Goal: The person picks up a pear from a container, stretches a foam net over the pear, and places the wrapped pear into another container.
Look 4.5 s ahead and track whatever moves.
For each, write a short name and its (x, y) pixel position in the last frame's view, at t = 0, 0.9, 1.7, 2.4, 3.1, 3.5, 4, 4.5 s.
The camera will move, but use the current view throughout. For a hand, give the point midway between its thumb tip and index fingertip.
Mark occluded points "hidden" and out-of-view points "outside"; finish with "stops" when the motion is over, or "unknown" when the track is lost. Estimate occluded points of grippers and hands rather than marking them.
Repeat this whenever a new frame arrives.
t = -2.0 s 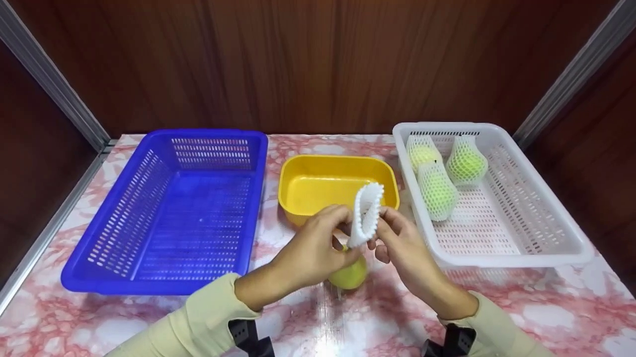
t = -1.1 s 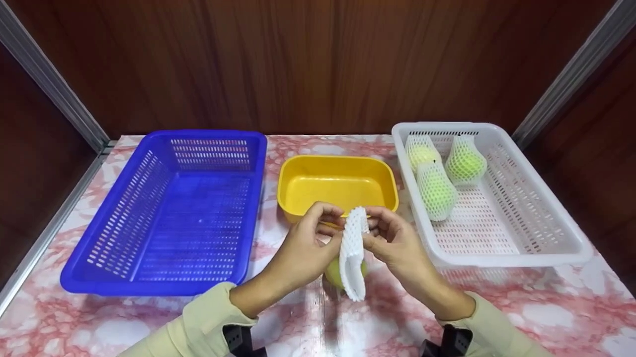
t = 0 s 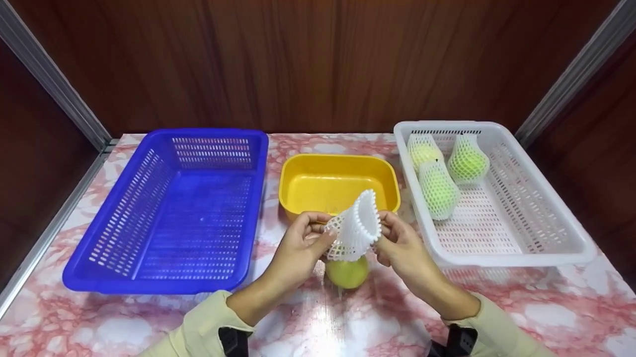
white foam net sleeve: (353, 230) (348, 246) (347, 253) (347, 249) (348, 258) stops
left hand: (339, 224) (336, 241) (345, 242) (352, 253) (344, 259) (338, 264) (352, 252) (349, 260)
right hand: (370, 227) (367, 243) (365, 244) (362, 247) (364, 257) (361, 261) (359, 251) (361, 261)

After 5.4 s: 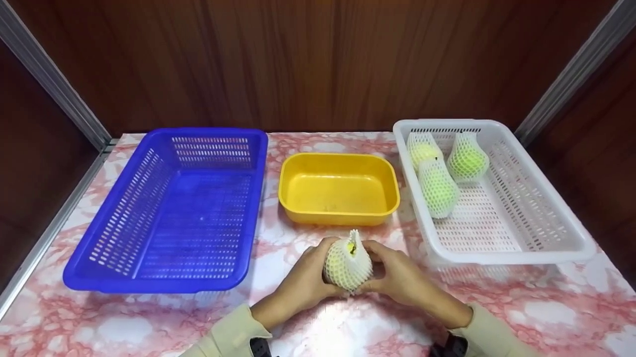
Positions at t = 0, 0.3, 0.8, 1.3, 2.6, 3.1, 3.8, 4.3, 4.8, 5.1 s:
yellow-green pear: (348, 267) (348, 264) (345, 252) (347, 242) (350, 238) stops
white foam net sleeve: (349, 264) (348, 260) (345, 249) (347, 242) (350, 235) stops
left hand: (351, 264) (352, 261) (350, 249) (350, 238) (333, 229) (341, 232) (330, 228) (343, 233) (332, 230) (337, 231)
right hand: (359, 263) (359, 262) (360, 251) (366, 240) (378, 231) (367, 235) (373, 233) (364, 236) (374, 231) (371, 232)

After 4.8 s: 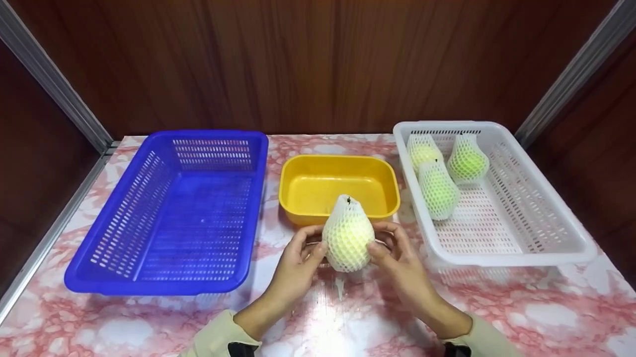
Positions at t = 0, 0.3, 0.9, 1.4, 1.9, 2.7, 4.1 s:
yellow-green pear: (348, 238) (349, 239) (351, 237) (348, 238) (350, 241) (349, 241) (367, 249)
white foam net sleeve: (348, 235) (349, 237) (351, 235) (348, 235) (350, 240) (349, 240) (367, 248)
left hand: (332, 232) (337, 233) (339, 230) (332, 229) (341, 232) (340, 230) (352, 231)

